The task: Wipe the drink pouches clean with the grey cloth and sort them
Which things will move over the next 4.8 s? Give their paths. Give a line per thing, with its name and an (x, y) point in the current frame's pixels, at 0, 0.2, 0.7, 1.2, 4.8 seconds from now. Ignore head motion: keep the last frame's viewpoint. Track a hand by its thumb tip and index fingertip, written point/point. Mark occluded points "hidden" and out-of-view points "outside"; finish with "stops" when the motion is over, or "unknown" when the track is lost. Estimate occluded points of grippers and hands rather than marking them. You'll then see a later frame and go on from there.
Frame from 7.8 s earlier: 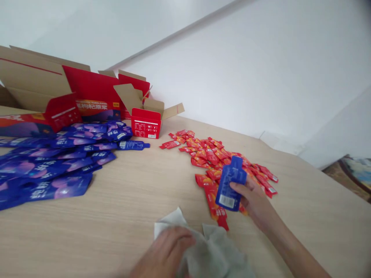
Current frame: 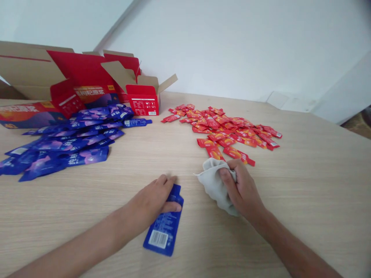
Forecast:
grey cloth: (216, 184) (214, 185) (217, 182) (216, 187) (180, 183)
blue drink pouch: (165, 222) (162, 224) (161, 220) (161, 224) (158, 219)
left hand: (176, 204)/(177, 180) (174, 202)/(179, 178) (163, 211)/(167, 221) (151, 228)/(160, 230) (157, 258)/(158, 236)
right hand: (223, 170)/(223, 173) (220, 171)/(221, 173) (222, 168)/(223, 171) (218, 171)/(218, 173) (186, 172)/(189, 175)

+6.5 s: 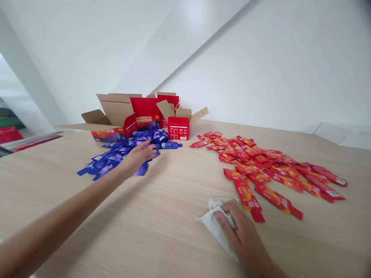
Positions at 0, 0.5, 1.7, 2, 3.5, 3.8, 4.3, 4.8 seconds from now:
grey cloth: (217, 224) (214, 229) (237, 251) (243, 235) (221, 178) (221, 178) (214, 172) (220, 202)
red drink pouch: (248, 198) (248, 198) (245, 189) (252, 188) (208, 213) (187, 232) (192, 235) (199, 233)
left hand: (157, 145)/(158, 142) (211, 212)/(208, 219) outside/(236, 239) (226, 261)/(242, 232) (190, 173)/(188, 175) (190, 183)/(186, 189) outside/(202, 258) outside/(215, 259)
right hand: (219, 214)/(219, 217) (200, 247)/(206, 233) (250, 197)/(252, 185) (258, 193)/(255, 184) (215, 221)/(208, 211) (194, 259)/(188, 243) (209, 194)/(209, 178) (225, 247)/(215, 205)

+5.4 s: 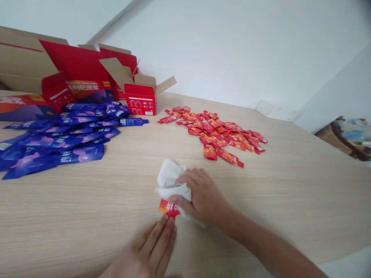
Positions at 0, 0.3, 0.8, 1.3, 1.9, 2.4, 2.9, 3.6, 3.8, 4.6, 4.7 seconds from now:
grey cloth: (174, 184) (168, 184) (173, 194) (174, 173) (176, 174) (184, 174) (179, 187) (208, 177) (207, 201) (228, 187) (227, 186)
red drink pouch: (170, 207) (164, 207) (161, 176) (162, 196) (162, 194) (162, 196) (156, 207) (167, 189) (193, 180) (314, 185) (314, 185)
left hand: outside/(178, 240) (165, 258)/(177, 238) (164, 251)/(176, 236) (165, 257)/(177, 237) (164, 254)/(177, 236) (165, 256)/(176, 238) (165, 255)/(175, 239) (174, 219)/(179, 203) (197, 213)/(200, 203) (209, 185)/(209, 182) (189, 185)/(194, 189)
right hand: (172, 199)/(176, 189) (165, 207)/(164, 194) (165, 215)/(163, 212) (170, 174)/(172, 169) (170, 169)/(175, 167) (166, 172)/(170, 169) (159, 206)/(163, 199) (207, 162)/(210, 164) (207, 206)/(206, 197) (221, 183)/(221, 180) (218, 175)/(220, 176)

